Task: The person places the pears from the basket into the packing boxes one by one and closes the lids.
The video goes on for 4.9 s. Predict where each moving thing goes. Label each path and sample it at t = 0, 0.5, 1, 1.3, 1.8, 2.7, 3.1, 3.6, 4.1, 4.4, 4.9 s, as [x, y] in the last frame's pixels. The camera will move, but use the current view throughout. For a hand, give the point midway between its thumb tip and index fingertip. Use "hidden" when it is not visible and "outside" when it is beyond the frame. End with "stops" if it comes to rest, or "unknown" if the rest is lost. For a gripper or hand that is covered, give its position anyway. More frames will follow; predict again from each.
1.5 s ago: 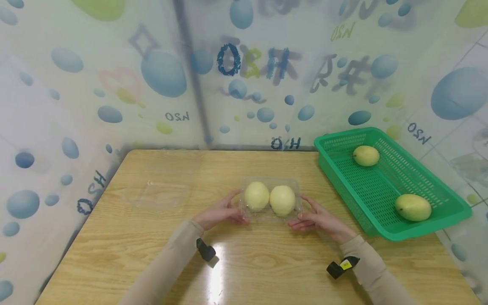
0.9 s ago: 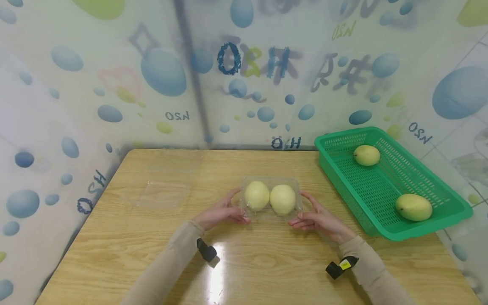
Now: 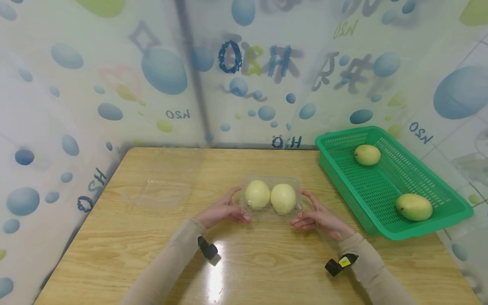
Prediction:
clear plastic box with two pears: [271, 199] [271, 199] [271, 199] [270, 197] [270, 195] [269, 194] [265, 192] [258, 187] [253, 181] [249, 178] [244, 172]
left hand: [240, 199] [240, 199] [240, 198] [238, 198] [240, 192] [252, 197] [250, 195] [245, 191] [243, 184] [239, 180] [233, 175]
right hand: [296, 203] [296, 202] [296, 201] [297, 198] [296, 197] [288, 200] [280, 197] [270, 190] [262, 184] [256, 180] unknown

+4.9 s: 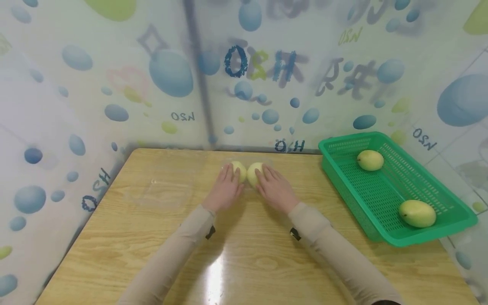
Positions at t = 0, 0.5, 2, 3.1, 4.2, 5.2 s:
clear plastic box with two pears: [247, 175] [241, 168] [236, 155] stops
clear plastic clamshell box: [171, 182] [171, 182] [171, 182] [171, 182] [173, 185] [183, 191]
left hand: [237, 177] [233, 169] [191, 177] [157, 174] [141, 180] [151, 196]

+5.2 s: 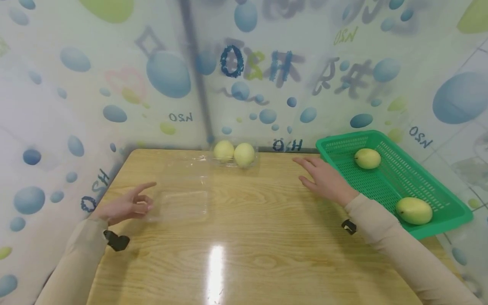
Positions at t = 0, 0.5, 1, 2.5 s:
clear plastic clamshell box: [181, 191] [183, 197] [184, 202] [207, 217]
left hand: [149, 196] [148, 203] [145, 209] [170, 221]
right hand: [292, 168] [293, 169] [293, 171] [309, 168]

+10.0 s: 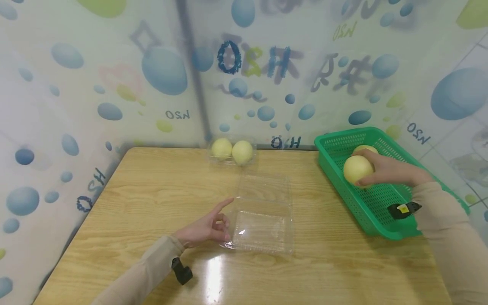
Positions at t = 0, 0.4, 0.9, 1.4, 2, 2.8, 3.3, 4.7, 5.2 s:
yellow pear: [358, 171] [348, 171] [342, 174] [330, 180] [306, 190] [277, 208] [264, 220] [254, 221] [255, 221]
left hand: [226, 218] [226, 218] [228, 218] [230, 217] [231, 217] [235, 219] [236, 218] stops
right hand: [350, 169] [339, 169] [334, 172] [323, 177] [298, 187] [268, 207] [257, 220] [247, 221] [249, 218]

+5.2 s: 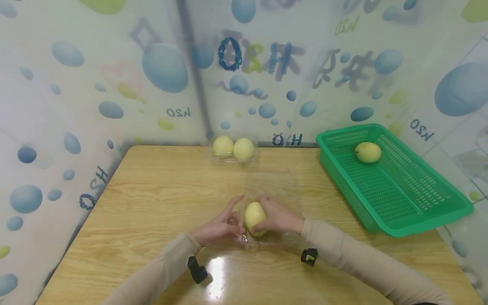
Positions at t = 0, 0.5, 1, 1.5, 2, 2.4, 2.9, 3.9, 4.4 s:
right hand: [250, 216] [257, 208] [271, 197] [294, 186] [317, 169] [339, 154] [359, 143] [380, 147] unknown

